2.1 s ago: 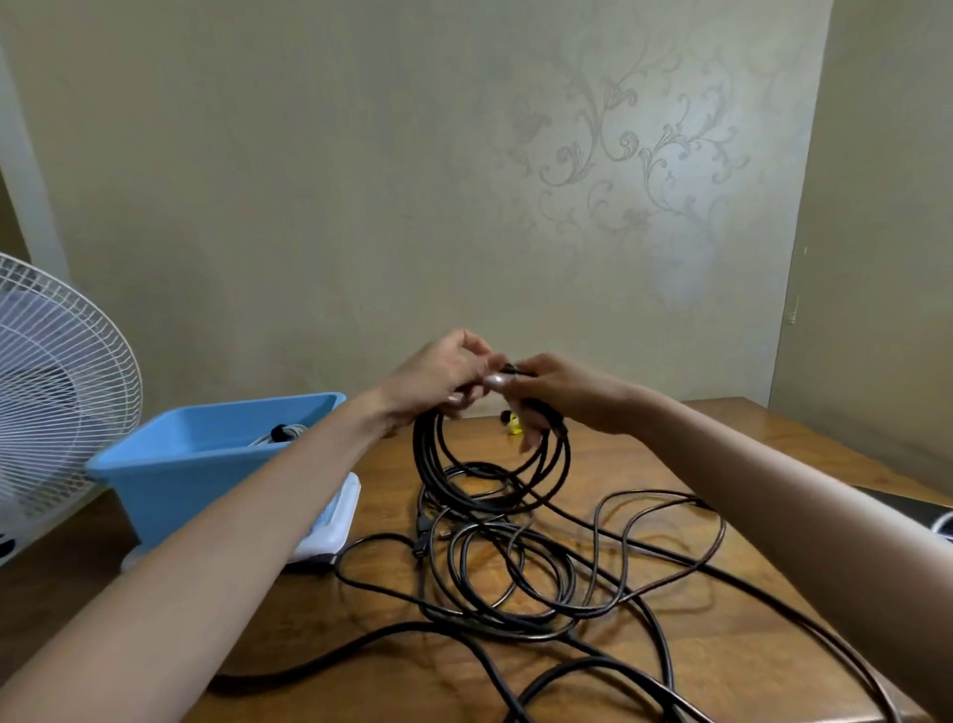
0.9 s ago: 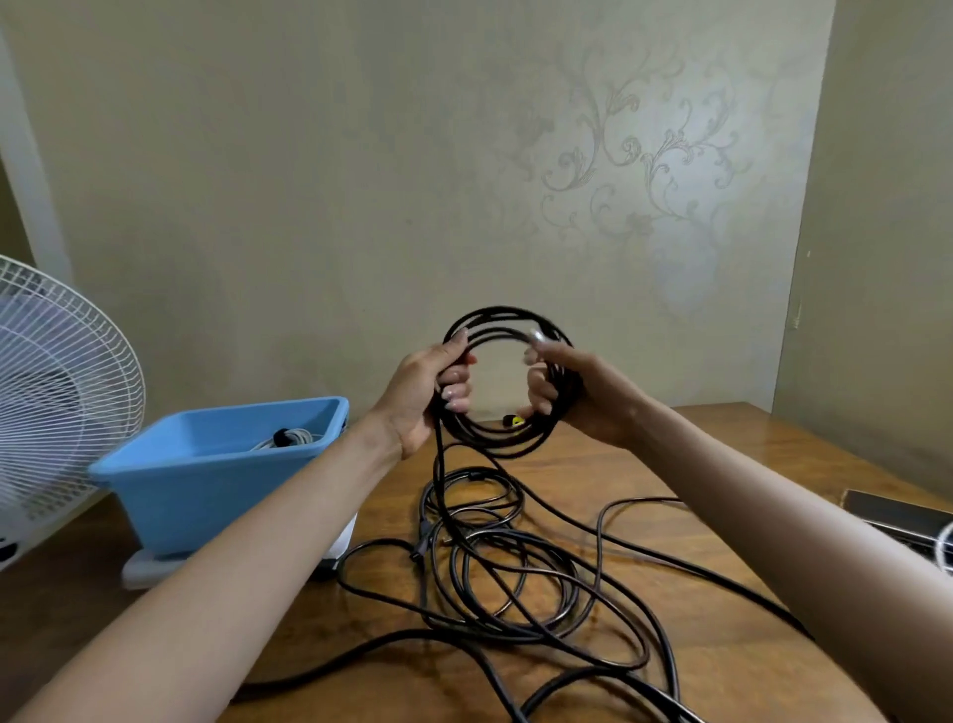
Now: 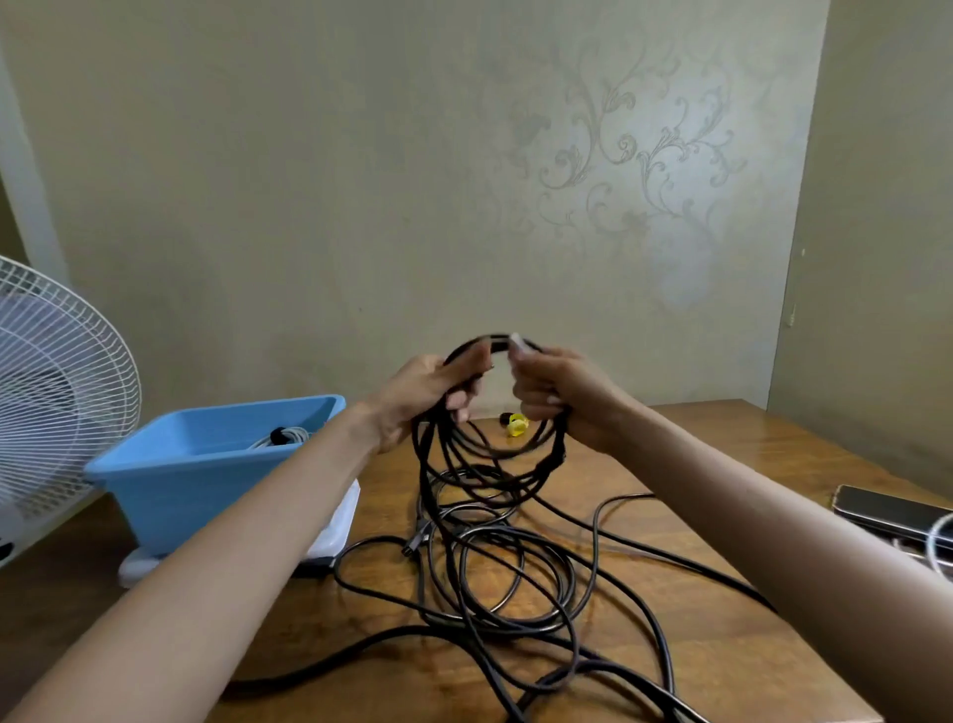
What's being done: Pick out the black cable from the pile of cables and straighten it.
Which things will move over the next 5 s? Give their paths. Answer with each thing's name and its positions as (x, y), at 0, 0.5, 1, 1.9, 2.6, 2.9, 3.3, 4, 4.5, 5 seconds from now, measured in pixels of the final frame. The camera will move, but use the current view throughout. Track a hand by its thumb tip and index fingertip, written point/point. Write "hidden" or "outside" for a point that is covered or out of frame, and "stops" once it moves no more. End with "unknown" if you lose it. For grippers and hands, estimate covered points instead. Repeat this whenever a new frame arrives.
long black USB cable: (488, 425) (508, 338) (509, 386) (500, 376) (439, 338) (468, 340) (437, 326) (412, 414) (435, 469) (403, 410)
left hand: (494, 343)/(490, 390) (471, 374)/(485, 398) (486, 369)/(505, 389) (459, 342)/(476, 366) (398, 308)/(389, 341) (420, 310)/(401, 346) (390, 302)/(371, 336) (399, 372)/(369, 399) (437, 377)/(434, 438) (368, 344)/(374, 378)
right hand: (505, 352)/(514, 365) (558, 280)/(565, 305) (549, 349)/(551, 360) (546, 347)/(516, 363) (526, 416)/(504, 407) (525, 391)/(526, 390) (461, 523)/(474, 546) (637, 374)/(624, 374) (569, 268)/(568, 271) (493, 592)/(486, 597)

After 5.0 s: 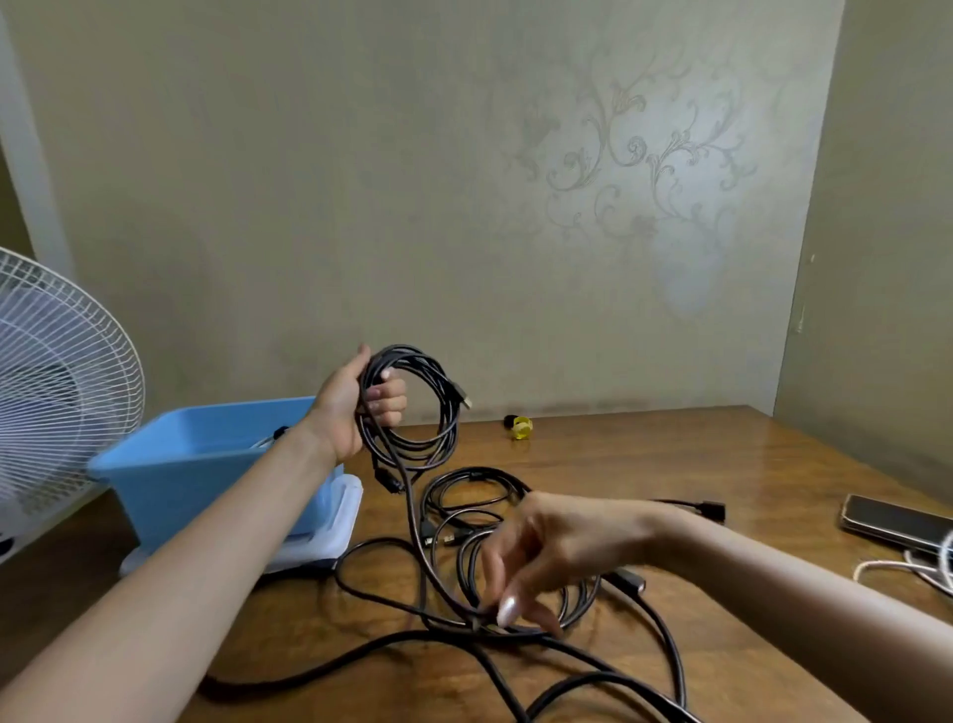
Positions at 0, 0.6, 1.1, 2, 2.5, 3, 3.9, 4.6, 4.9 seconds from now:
long black USB cable: (410, 413) (383, 368) (453, 434) (473, 400) (466, 404) (488, 451) (486, 536) (471, 511) (474, 514)
black hook-and-loop tie: (509, 422) (509, 422) (509, 422) (509, 422) (509, 422) (509, 422) (509, 422) (526, 452) (532, 462)
yellow tie: (521, 426) (521, 426) (521, 426) (521, 426) (521, 426) (521, 426) (521, 426) (530, 455) (533, 463)
left hand: (374, 345)/(381, 380) (360, 310)/(348, 344) (454, 331)/(455, 398) (449, 338)/(438, 380) (438, 333)/(419, 375) (487, 389)/(492, 426) (490, 469)/(483, 475) (456, 456)/(454, 471) (455, 459)/(460, 469)
right hand: (500, 600)/(492, 606) (630, 437)/(624, 449) (504, 367)/(492, 360) (450, 498)/(422, 468) (551, 483)/(541, 486) (507, 439)/(524, 460) (462, 491)/(433, 450) (496, 432)/(505, 421) (514, 451)/(508, 446)

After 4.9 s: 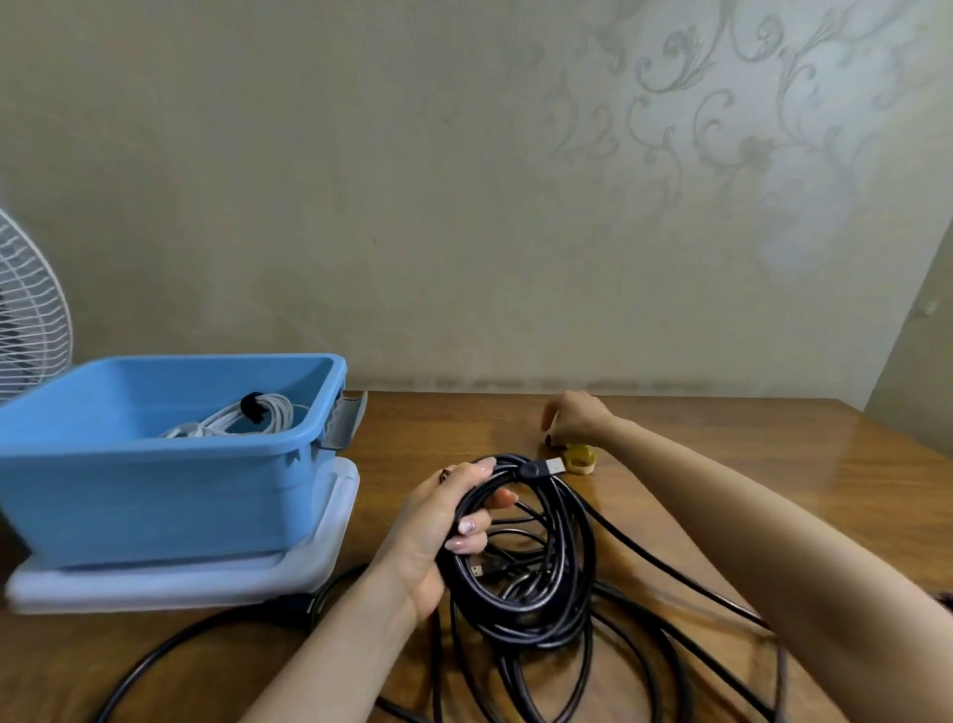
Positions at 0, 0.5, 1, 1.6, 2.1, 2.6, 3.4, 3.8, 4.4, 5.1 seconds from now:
long black USB cable: (518, 552) (510, 554) (502, 531) (497, 546) (522, 543) (529, 559) (503, 544) (497, 517) (521, 537) (575, 581)
black hook-and-loop tie: (591, 470) (592, 482) (599, 449) (509, 480) (576, 462) (551, 493) (489, 451) (487, 464) (527, 466) (593, 545)
yellow tie: (576, 455) (601, 499) (601, 499) (601, 499) (601, 499) (601, 499) (601, 499) hidden hidden hidden
yellow tie: (582, 462) (686, 549) stops
left hand: (494, 466)/(500, 480) (480, 459)/(493, 487) (474, 447)/(488, 466) (497, 479)/(532, 469) (562, 494)/(553, 482) (545, 470)/(564, 515) (506, 455)/(500, 482) (483, 439)/(469, 475) (565, 480)/(531, 505) (604, 580)/(600, 586)
right hand: (553, 439)/(546, 431) (611, 489)/(607, 478) (605, 458)/(609, 459) (505, 495)/(468, 452) (560, 466)/(516, 474) (564, 467)/(570, 489) (513, 507)/(508, 474) (516, 518)/(511, 477) (575, 512)/(570, 579) (583, 538)/(551, 511)

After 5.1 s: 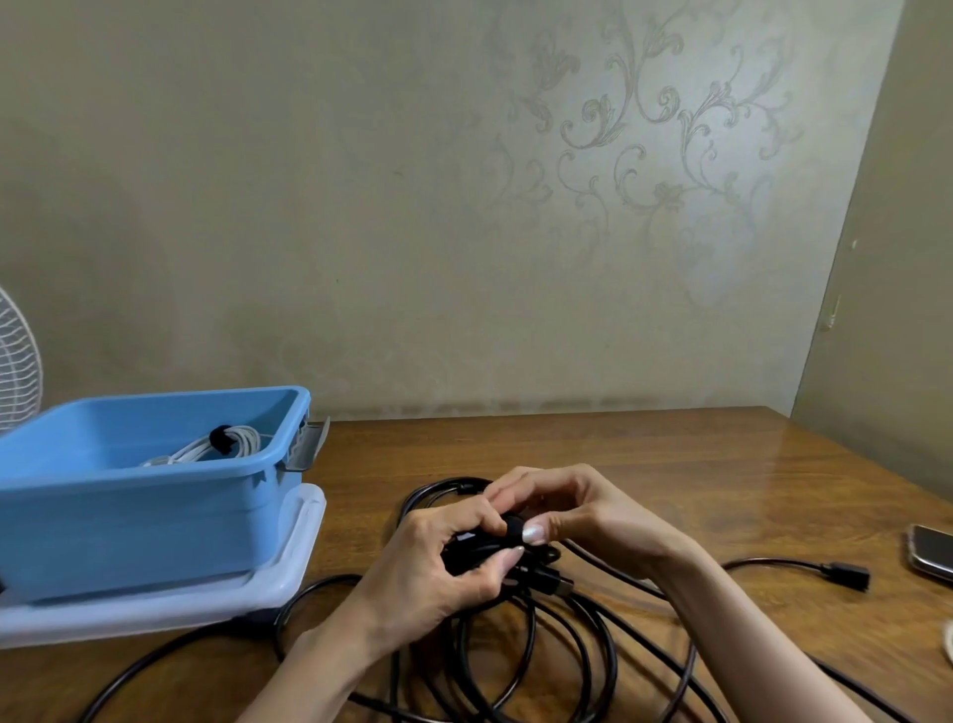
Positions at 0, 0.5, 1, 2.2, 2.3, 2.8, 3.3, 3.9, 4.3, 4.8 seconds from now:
long black USB cable: (499, 561) (516, 559) (536, 551) (521, 549) (521, 549) (485, 551) (438, 562) (435, 555) (453, 543) (278, 425)
black hook-and-loop tie: (512, 529) (511, 522) (515, 501) (506, 513) (505, 517) (493, 523) (457, 504) (452, 497) (448, 481) (271, 343)
left hand: (525, 559)/(517, 561) (525, 552)/(513, 535) (530, 543)/(517, 532) (526, 544)/(488, 541) (525, 541)/(484, 538) (503, 537)/(485, 528) (459, 509)/(462, 498) (454, 509)/(432, 492) (469, 494)/(451, 474) (252, 354)/(251, 351)
right hand: (512, 529)/(485, 508) (503, 492)/(502, 477) (514, 476)/(539, 468) (515, 481)/(538, 475) (512, 482)/(533, 480) (496, 504)/(524, 484) (471, 518)/(481, 529) (489, 495)/(488, 449) (484, 501)/(483, 505) (339, 436)/(345, 419)

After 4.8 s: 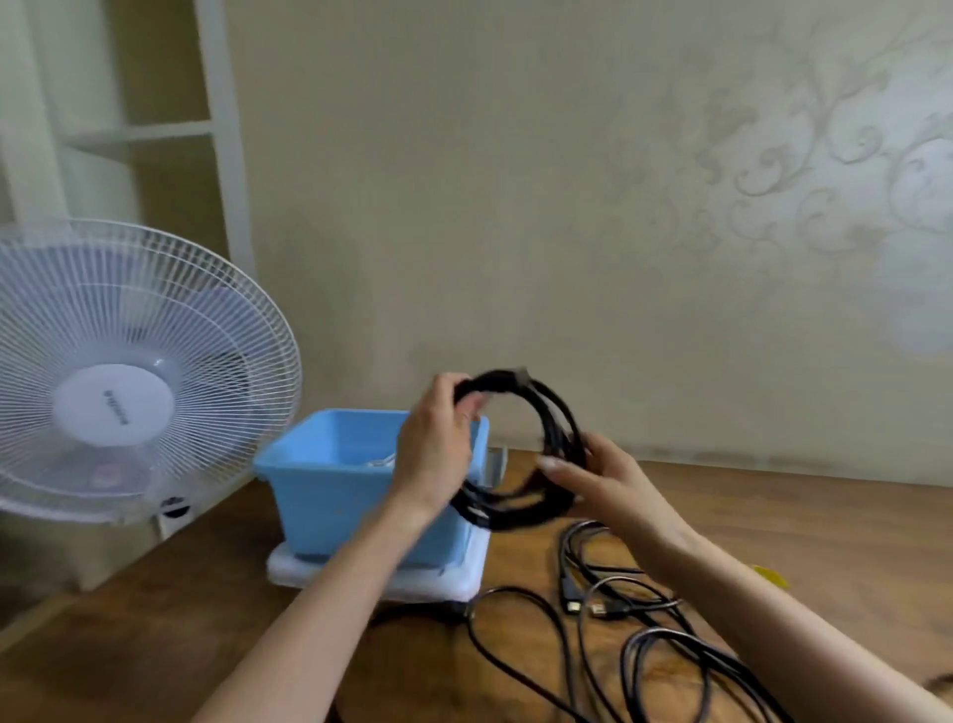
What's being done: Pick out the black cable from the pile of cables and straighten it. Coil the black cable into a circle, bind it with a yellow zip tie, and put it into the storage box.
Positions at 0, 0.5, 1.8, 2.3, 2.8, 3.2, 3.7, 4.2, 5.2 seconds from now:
long black USB cable: (514, 450) (359, 457) (372, 458) stops
black USB cable with ferrite bead: hidden hidden (611, 615) (597, 561) (591, 397) (605, 392) (652, 371) (658, 659) (680, 409)
left hand: (475, 390)/(470, 386) (342, 442)/(318, 443) (454, 540)/(448, 551) (464, 446)/(473, 459) (428, 303)/(448, 316) (617, 460)/(610, 480) (517, 440)/(532, 448) (593, 655)/(609, 655) (570, 421)/(586, 453)
right hand: (540, 464)/(540, 449) (375, 452)/(396, 481) (788, 634)/(767, 626) (748, 564)/(741, 561) (618, 482)/(631, 530) (703, 237)/(687, 247) (759, 395)/(729, 432) (684, 476)/(689, 497) (787, 276)/(762, 317)

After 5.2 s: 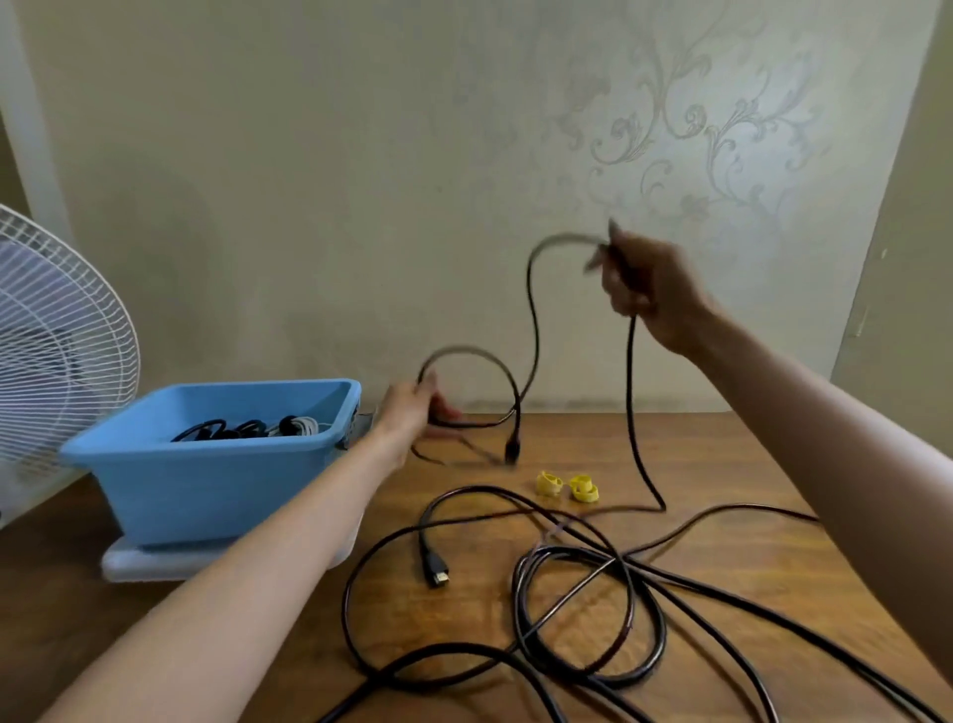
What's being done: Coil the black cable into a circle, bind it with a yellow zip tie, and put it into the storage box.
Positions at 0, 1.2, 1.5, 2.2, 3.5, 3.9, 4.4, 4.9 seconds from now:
black USB cable with ferrite bead: (529, 358) (444, 419) (435, 478) (504, 415) (461, 521) (492, 448) (472, 375) (506, 412)
left hand: (435, 376)/(449, 405) (407, 476)/(443, 477) (433, 568)/(420, 557) (448, 389)/(470, 396) (510, 348)/(479, 383) (518, 417)/(506, 400) (446, 324)/(453, 359) (507, 352)/(494, 386)
right hand: (610, 231)/(589, 269) (551, 321)/(528, 335) (517, 367)/(507, 388) (575, 381)/(555, 390) (477, 435)/(477, 424) (533, 383)/(522, 405) (520, 422)/(519, 428) (520, 443)/(507, 446)

